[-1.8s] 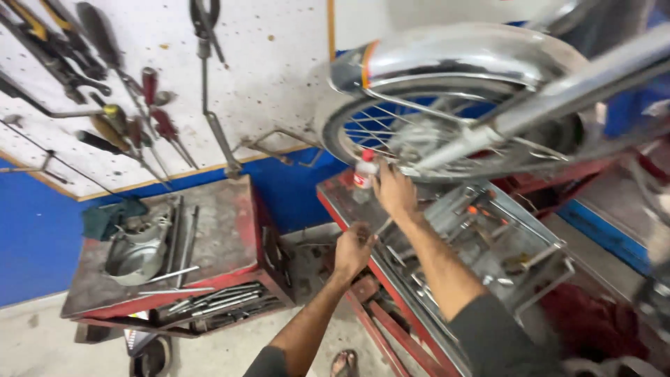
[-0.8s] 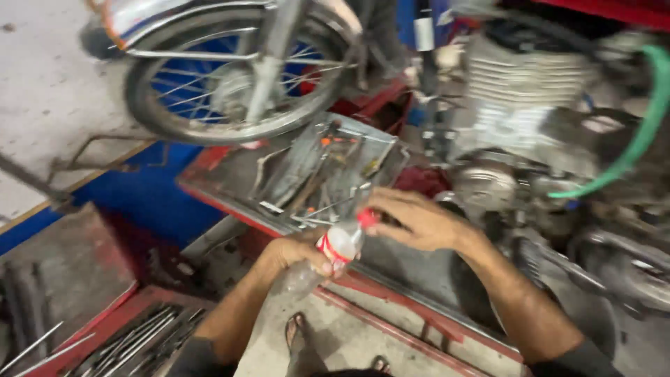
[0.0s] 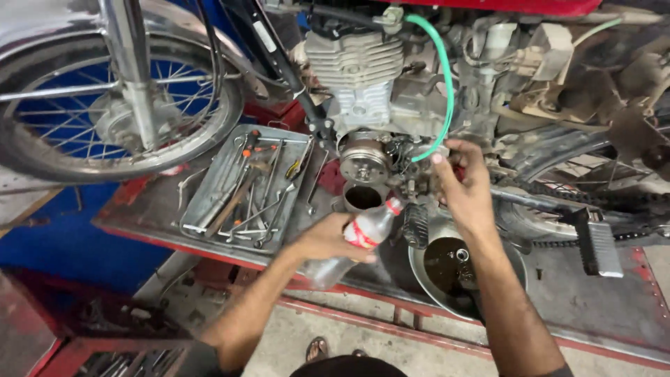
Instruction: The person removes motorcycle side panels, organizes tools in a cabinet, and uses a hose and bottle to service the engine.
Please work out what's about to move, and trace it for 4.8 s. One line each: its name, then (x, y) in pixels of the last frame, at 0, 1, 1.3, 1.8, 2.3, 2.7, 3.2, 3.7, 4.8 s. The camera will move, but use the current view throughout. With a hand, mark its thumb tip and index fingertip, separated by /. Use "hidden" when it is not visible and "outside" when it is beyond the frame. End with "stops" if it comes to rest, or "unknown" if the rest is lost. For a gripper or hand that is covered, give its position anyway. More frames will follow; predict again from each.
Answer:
clear plastic bottle with red label: (356, 241) (433, 155) (432, 159) stops
red bottle cap: (460, 173) hidden hidden hidden hidden hidden hidden hidden (310, 230)
left hand: (371, 265)/(369, 240) (463, 165)/(429, 134) (451, 171)/(420, 131) (407, 130)/(396, 122) (396, 25)/(404, 32) (383, 31)/(381, 22) (403, 192)/(390, 203) (326, 260)/(328, 266) (330, 207)/(325, 191)
right hand: (440, 159)/(443, 148) (470, 145)/(460, 140) (447, 160)/(446, 152) (458, 170)/(457, 167) (461, 171)/(448, 168) (452, 173)/(442, 174) (442, 207)/(426, 212) (340, 261)/(341, 263) (333, 211)/(341, 206)

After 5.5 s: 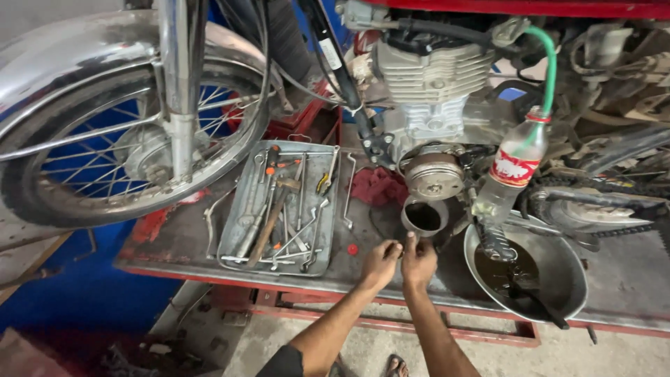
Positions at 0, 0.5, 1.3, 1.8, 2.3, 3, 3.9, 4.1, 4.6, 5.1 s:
translucent plastic measuring jug: (424, 220) (425, 219) (437, 245) (556, 338) outside outside outside outside (664, 20) (540, 7)
left hand: (399, 243)/(400, 244) (397, 247)/(397, 247) (392, 264)/(394, 261) (456, 322)/(459, 322) outside outside outside outside (620, 50)/(616, 52) (511, 38)/(512, 46)
right hand: (412, 232)/(413, 240) (422, 231)/(419, 237) (441, 273)/(432, 284) (566, 368)/(543, 371) outside outside outside outside (669, 30)/(667, 38) (544, 11)/(542, 19)

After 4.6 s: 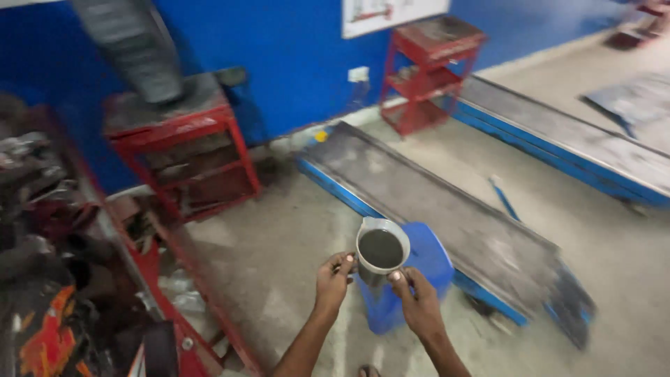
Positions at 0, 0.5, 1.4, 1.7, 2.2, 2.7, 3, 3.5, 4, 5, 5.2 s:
translucent plastic measuring jug: (381, 251) (277, 140) (229, 46) (223, 38) (222, 36) (231, 35) (235, 41) (236, 48) (239, 52) (241, 48) (239, 46)
left hand: (348, 256)/(353, 256) (263, 159)/(265, 170) (231, 71)/(229, 73) (227, 61)/(224, 65) (224, 53)/(221, 56) (231, 48)/(228, 54) (235, 48)/(232, 54) (233, 52)/(233, 61) (237, 64)/(236, 69) (242, 70)/(240, 76) (242, 64)/(239, 71)
right hand: (393, 273)/(393, 284) (290, 146)/(292, 155) (237, 47)/(241, 57) (231, 41)/(234, 49) (231, 39)/(232, 46) (237, 35)/(241, 44) (240, 39)/(246, 48) (238, 46)/(243, 53) (237, 50)/(244, 56) (229, 46)/(238, 51) (227, 43)/(236, 49)

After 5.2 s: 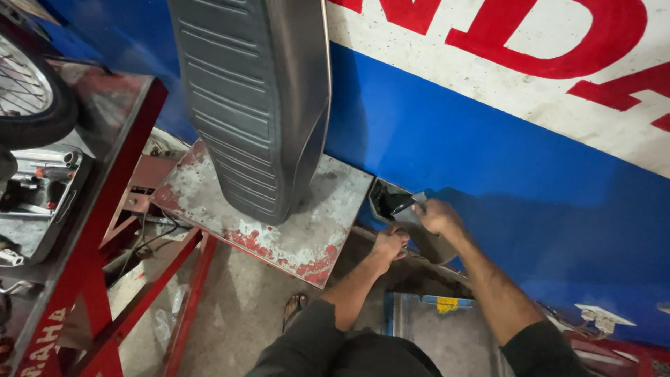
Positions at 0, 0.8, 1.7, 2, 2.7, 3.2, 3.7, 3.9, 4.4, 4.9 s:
translucent plastic measuring jug: (424, 227) (423, 225) (425, 215) (424, 209) (417, 200) (419, 206) (419, 206) (419, 206) hidden hidden
left hand: (406, 237)/(397, 226) (401, 231)/(400, 226) (391, 226)/(397, 224) (393, 230)/(395, 223) (377, 233)/(380, 221) (357, 226)/(359, 218) (296, 240)/(295, 237) (257, 289)/(257, 283) outside outside
right hand: (410, 207)/(421, 212) (401, 204)/(414, 208) (393, 193)/(398, 196) (381, 191)/(387, 190) (374, 192)/(381, 190) (356, 197)/(355, 189) (305, 254)/(300, 244) (271, 298)/(266, 289) outside outside

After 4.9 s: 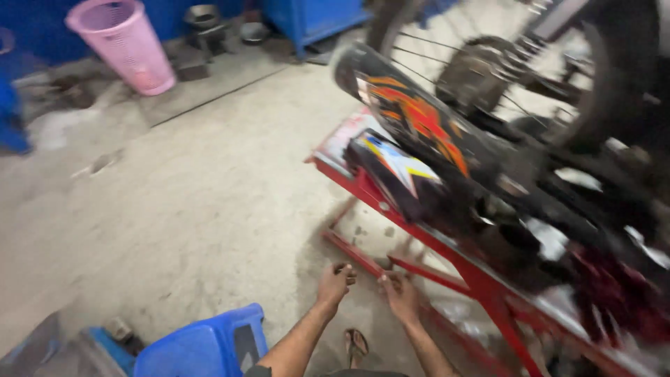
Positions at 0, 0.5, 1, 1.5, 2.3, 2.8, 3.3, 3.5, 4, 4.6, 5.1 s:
left hand: (348, 265)/(351, 266) (273, 163)/(276, 164) (301, 52)/(305, 58) (373, 14)/(374, 22) (550, 42)/(548, 52) (659, 102)/(650, 114) outside outside outside outside/(665, 173) outside
right hand: (385, 275)/(383, 278) (295, 156)/(293, 159) (309, 57)/(310, 61) (384, 17)/(383, 22) (540, 50)/(537, 57) (635, 112)/(633, 117) outside outside outside outside outside

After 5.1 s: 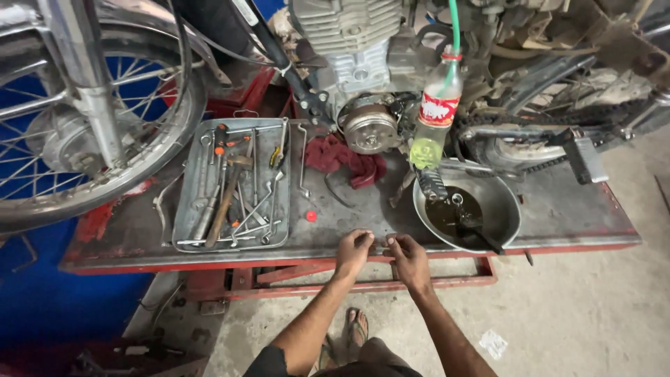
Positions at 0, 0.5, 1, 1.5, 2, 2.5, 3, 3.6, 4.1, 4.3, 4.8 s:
clear plastic bottle with red label: (437, 115) (437, 115) (437, 115) (437, 105) (402, 144) (385, 176) (388, 184) (419, 151) (432, 110) (430, 110) (424, 110)
green fuel hose: (455, 23) (455, 23) (455, 23) (455, 23) (444, 14) (445, 35) (448, 34) (453, 13) outside stops
left hand: (373, 235)/(373, 233) (373, 205)/(372, 203) (407, 167)/(403, 155) (470, 126)/(432, 90) (437, 165)/(403, 128) (413, 197)/(383, 163) (412, 203)/(386, 167) (442, 177)/(416, 139) (468, 126)/(429, 94) (459, 122)/(425, 90) (445, 151)/(418, 111)
right hand: (390, 238)/(389, 239) (405, 211)/(402, 209) (437, 194)/(439, 191) (474, 71)/(481, 59) (449, 71)/(439, 68) (439, 82)/(437, 94) (440, 80)/(438, 94) (448, 74)/(441, 80) (466, 95)/(464, 85) (453, 113)/(456, 97) (440, 139)/(444, 126)

